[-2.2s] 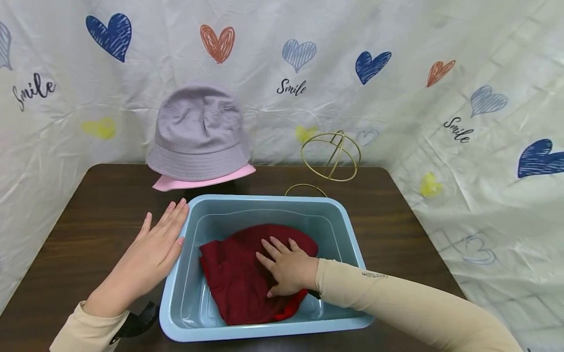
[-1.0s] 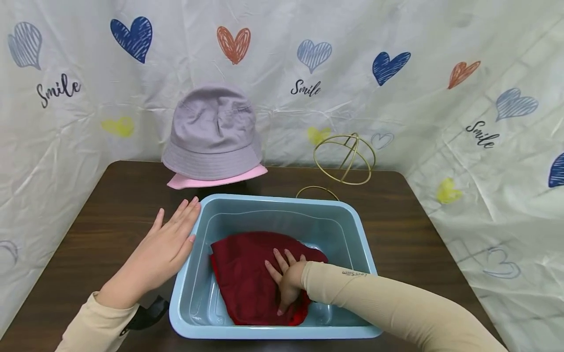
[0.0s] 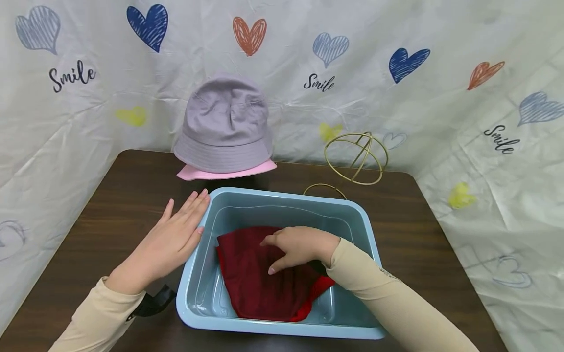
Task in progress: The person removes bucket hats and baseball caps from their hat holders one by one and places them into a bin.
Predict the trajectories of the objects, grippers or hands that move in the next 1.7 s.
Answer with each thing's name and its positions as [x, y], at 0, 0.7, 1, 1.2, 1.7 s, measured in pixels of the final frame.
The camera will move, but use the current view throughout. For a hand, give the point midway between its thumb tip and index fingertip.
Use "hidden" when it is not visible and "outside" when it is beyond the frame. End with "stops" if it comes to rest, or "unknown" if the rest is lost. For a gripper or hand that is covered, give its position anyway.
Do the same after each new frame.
right hand: [273, 260] [278, 208] [279, 176] [280, 157] [272, 115]

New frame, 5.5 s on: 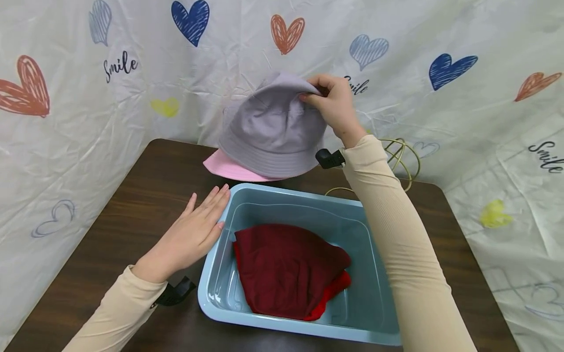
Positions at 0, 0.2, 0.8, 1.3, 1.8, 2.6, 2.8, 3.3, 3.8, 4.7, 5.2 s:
lavender bucket hat: [272, 128] [280, 130] [282, 135] [289, 137] [285, 142] [281, 153] [279, 157] [279, 176] [287, 188] [295, 197] [301, 208]
right hand: [306, 94] [317, 98] [322, 109] [333, 111] [333, 125] [318, 140] [309, 154] [314, 194] [310, 220] [306, 238] [310, 252]

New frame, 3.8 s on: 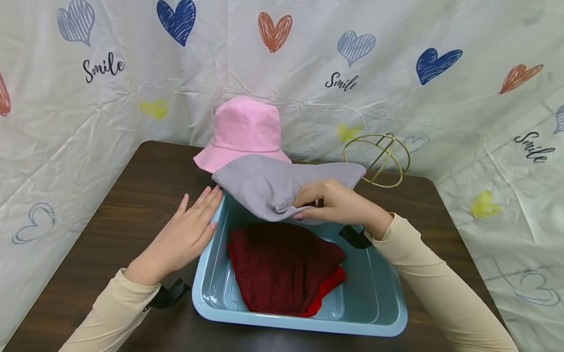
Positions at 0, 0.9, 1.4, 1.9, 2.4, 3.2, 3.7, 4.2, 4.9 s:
lavender bucket hat: [278, 186] [287, 194] [294, 206] [289, 245] [284, 265] [286, 264] [285, 265] [284, 265] [285, 272]
right hand: [302, 218] [298, 235] [303, 249] [303, 285] [298, 315] [266, 288] unknown

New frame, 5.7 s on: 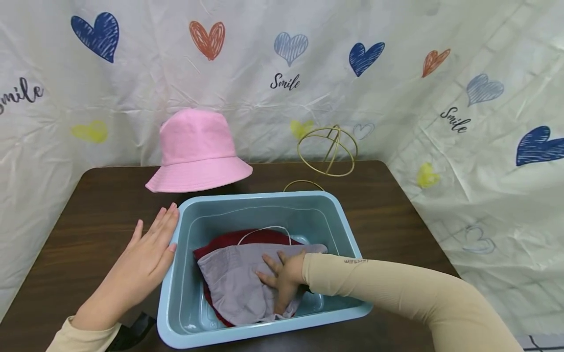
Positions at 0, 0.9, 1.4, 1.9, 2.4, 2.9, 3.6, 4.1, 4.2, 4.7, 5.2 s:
right hand: [270, 299] [225, 287] [226, 286] [272, 269] [272, 265] [261, 229] [254, 198] [240, 161] [238, 153] [227, 128] [213, 114]

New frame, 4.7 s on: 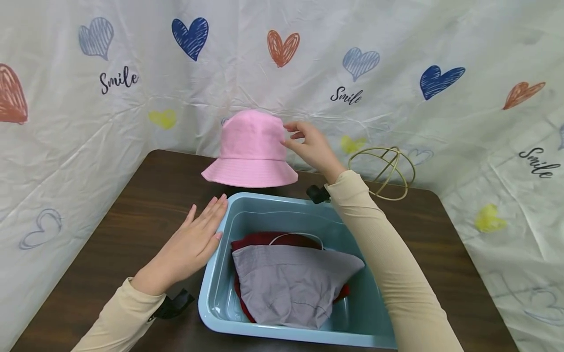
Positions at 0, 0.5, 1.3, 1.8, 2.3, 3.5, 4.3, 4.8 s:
pink bucket hat: [251, 151] [251, 151] [249, 151] [248, 149] [249, 143] [262, 134] [283, 135] [291, 147]
right hand: [289, 134] [277, 118] [262, 120] [261, 118] [266, 111] [282, 94] [300, 97] [318, 118]

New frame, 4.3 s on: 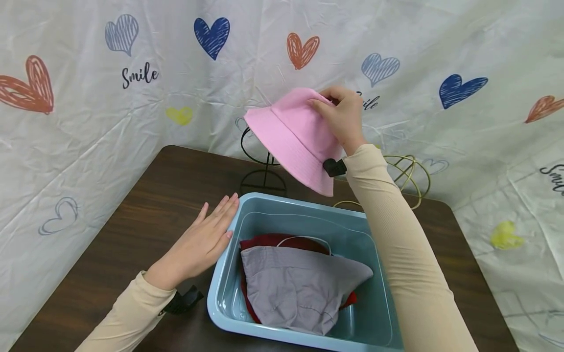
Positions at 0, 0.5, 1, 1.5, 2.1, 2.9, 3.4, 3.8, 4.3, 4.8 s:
pink bucket hat: [299, 137] [307, 149] [302, 156] [304, 164] [302, 181] [304, 194] [304, 200] [303, 202] [312, 210] [312, 238]
right hand: [319, 100] [336, 122] [332, 143] [337, 169] [324, 216] [311, 240] [314, 251] [310, 264] [304, 279] [291, 300]

